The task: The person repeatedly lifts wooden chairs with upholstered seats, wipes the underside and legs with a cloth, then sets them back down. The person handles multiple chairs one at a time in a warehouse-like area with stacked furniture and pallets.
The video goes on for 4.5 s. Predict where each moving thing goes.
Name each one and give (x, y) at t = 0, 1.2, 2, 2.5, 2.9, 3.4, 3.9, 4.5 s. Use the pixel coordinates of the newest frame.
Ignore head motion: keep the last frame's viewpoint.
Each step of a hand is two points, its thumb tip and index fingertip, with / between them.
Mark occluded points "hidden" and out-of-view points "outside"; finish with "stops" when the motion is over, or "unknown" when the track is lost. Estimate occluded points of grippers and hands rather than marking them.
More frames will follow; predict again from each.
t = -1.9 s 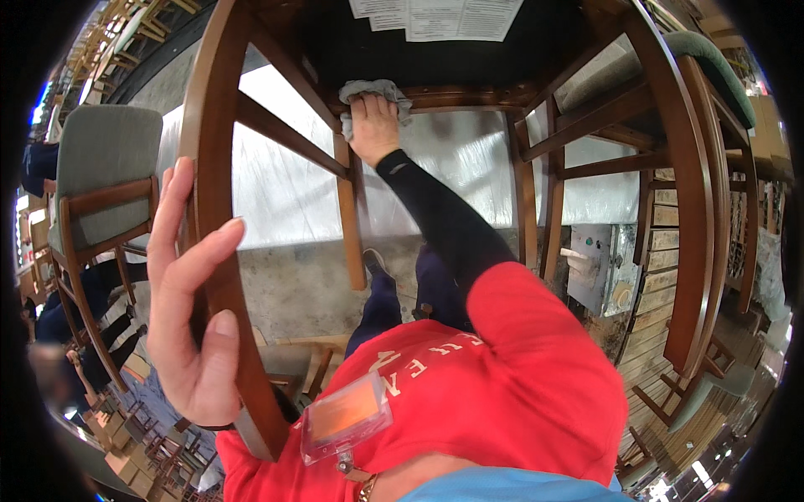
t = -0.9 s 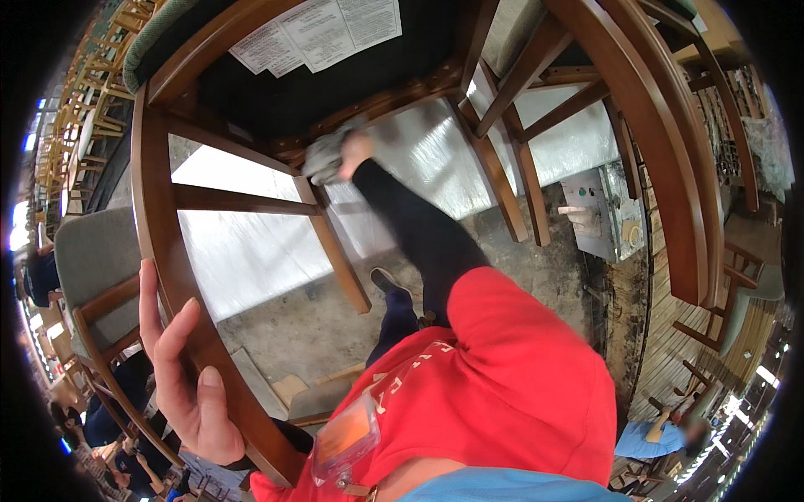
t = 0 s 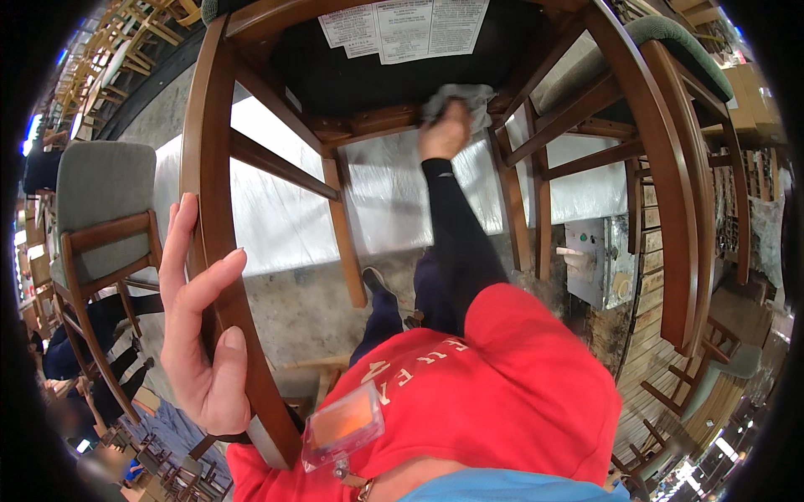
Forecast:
grey cloth: (460, 105) (478, 97) (476, 125) (426, 129) (342, 144) (345, 134) (349, 124) (292, 71)
left hand: (234, 337)/(233, 251) (232, 346)/(225, 259) (237, 350)/(234, 266) (238, 352)/(236, 262) (239, 347)/(254, 270) stops
right hand: (428, 117)/(446, 99) (467, 115)/(479, 87) (473, 123)/(479, 110) (421, 131)/(423, 120) (359, 157)/(366, 151) (338, 156)/(345, 126) (349, 133)/(356, 104) (309, 83)/(307, 60)

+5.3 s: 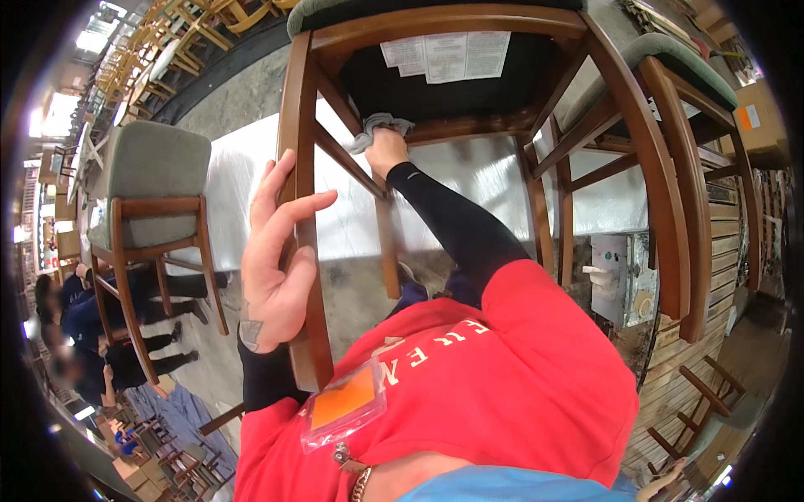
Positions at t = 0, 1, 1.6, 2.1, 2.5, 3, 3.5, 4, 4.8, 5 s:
grey cloth: (382, 128) (345, 89) (402, 70) (342, 96) (501, 66) (491, 67) (492, 72) (509, 94) (423, 156) (480, 124)
left hand: (293, 262)/(325, 208) (296, 253)/(322, 199) (299, 251)/(323, 197) (306, 247)/(329, 190) (295, 253)/(318, 194) (295, 254)/(315, 199) (295, 257)/(315, 201) (303, 256)/(323, 193) (286, 247)/(315, 191) (292, 249)/(321, 190)
right hand: (347, 134)/(352, 129) (336, 93)/(326, 84) (434, 47)/(419, 35) (351, 67)/(340, 66) (524, 48)/(507, 35) (524, 63)/(512, 48) (522, 64)/(510, 48) (496, 107)/(504, 92) (456, 151)/(457, 137) (453, 130)/(463, 127)

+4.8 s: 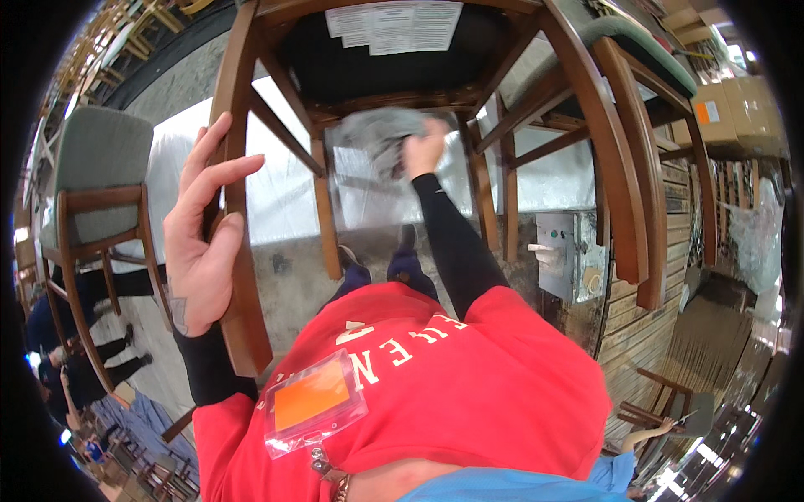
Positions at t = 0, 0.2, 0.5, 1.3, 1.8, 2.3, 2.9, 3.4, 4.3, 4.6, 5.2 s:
grey cloth: (381, 138) (444, 111) (336, 165) (363, 136) (363, 95) (347, 105) (360, 125) (327, 134) (351, 188) (452, 136) (337, 165)
left hand: (224, 228)/(257, 167) (230, 230)/(263, 166) (235, 230)/(266, 170) (245, 224)/(276, 164) (243, 228)/(273, 169) (242, 232)/(272, 172) (239, 229)/(268, 168) (235, 232)/(260, 170) (241, 224)/(255, 171) (238, 224)/(258, 168) (241, 216)/(209, 136)
right hand: (415, 136)/(418, 122) (415, 114)/(425, 112) (342, 138)/(343, 128) (352, 143)/(359, 141) (346, 117)/(360, 108) (337, 130)/(342, 129) (352, 122)/(365, 104) (331, 155)/(315, 142) (363, 180)/(359, 168) (462, 133)/(463, 133) (350, 149)/(342, 133)

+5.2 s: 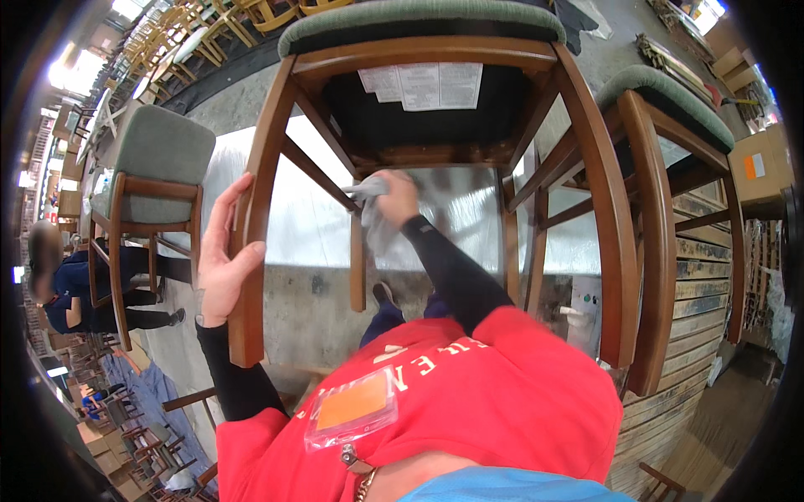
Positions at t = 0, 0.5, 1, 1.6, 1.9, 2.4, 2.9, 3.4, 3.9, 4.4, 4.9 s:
grey cloth: (373, 205) (374, 172) (397, 185) stops
wooden chair with green upholstered seat: (634, 163) (634, 163) (634, 163) (634, 163) (634, 163) (634, 163) (659, 165) (678, 183) (643, 159) (641, 169) (703, 226)
left hand: (260, 246)/(244, 175) (245, 227)/(248, 164) (260, 146)/(270, 114) (449, 221)/(449, 216) (431, 273)/(443, 285) (592, 312)/(597, 321) (667, 285)/(670, 281) (719, 336)/(714, 337) (569, 180)/(572, 182) (558, 128)/(557, 131) (650, 121)/(646, 121)
right hand: (385, 192)/(380, 176) (375, 190)/(383, 168) (494, 390)/(496, 389) (513, 390)/(514, 382) (570, 409)/(567, 408) (568, 372)/(571, 364) (628, 328)/(628, 318) (737, 249)/(726, 233) (723, 167)/(708, 163) (714, 183)/(708, 180) (775, 281)/(773, 268)

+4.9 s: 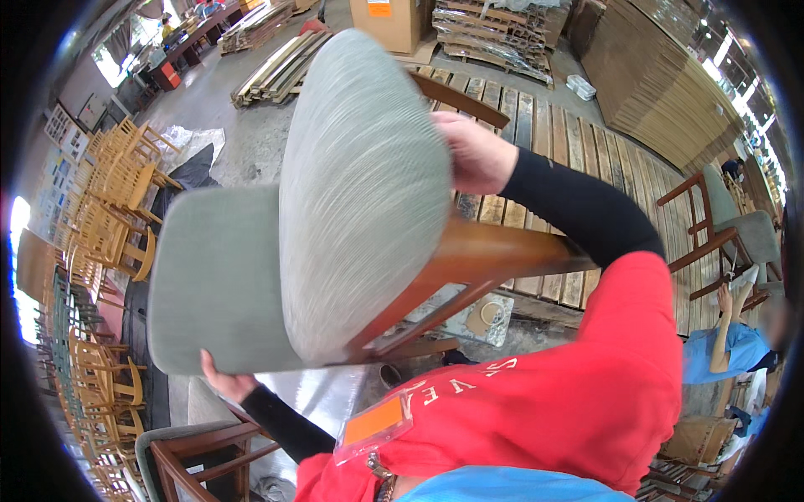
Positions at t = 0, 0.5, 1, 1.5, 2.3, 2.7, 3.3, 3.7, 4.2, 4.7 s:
wooden chair with green upholstered seat: (207, 467) (207, 467) (207, 467) (207, 467) (207, 467) (207, 467) (207, 467) (207, 467) (207, 467) (195, 446)
wooden chair with green upholstered seat: (339, 238) (455, 91) (481, 82) (481, 79) (488, 94) (461, 107) stops
left hand: (201, 353)/(207, 337) (357, 31)/(345, 24) (420, 56)/(408, 43) (399, 285)/(396, 277) (413, 346)/(407, 339) (387, 451)/(396, 460) outside unknown
right hand: (406, 128)/(384, 132) (538, 113)/(526, 111) (538, 96)/(531, 97) (520, 125)/(530, 117) (524, 140)/(529, 140) (502, 190)/(526, 192) (288, 428)/(288, 426) (191, 482)/(207, 491) (188, 481)/(190, 479) (190, 365)/(194, 375)

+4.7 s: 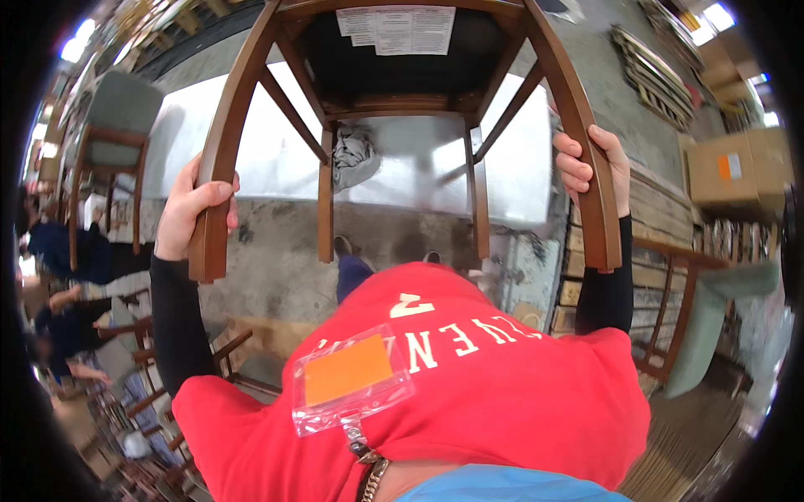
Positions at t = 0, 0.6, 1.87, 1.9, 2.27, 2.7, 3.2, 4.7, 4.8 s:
grey cloth: (354, 154) (354, 154) (423, 275) (426, 281) (437, 308) (306, 344) (341, 308) (144, 247) (114, 239)
wooden chair with green upholstered seat: (397, 70) (506, 83) (507, 83) (509, 80) (512, 74) stops
wooden chair with green upholstered seat: (113, 136) (113, 136) (113, 136) (113, 136) (113, 136) (113, 136) (113, 136) (208, 120) (210, 109)
left hand: (226, 188)/(234, 161) (400, 158)/(389, 126) (422, 158)/(396, 123) (427, 155)/(402, 120) (358, 217)/(379, 213) (222, 336)/(231, 349) (192, 324)/(153, 329) (115, 255)/(119, 253) (122, 253)/(126, 249)
right hand: (597, 125)/(554, 106) (674, 188)/(644, 153) (416, 262)/(416, 245) (419, 281)/(421, 263) (451, 267)/(448, 268) (349, 273)/(344, 269) (376, 251)/(373, 242) (251, 144)/(231, 155) (284, 109)/(261, 119)

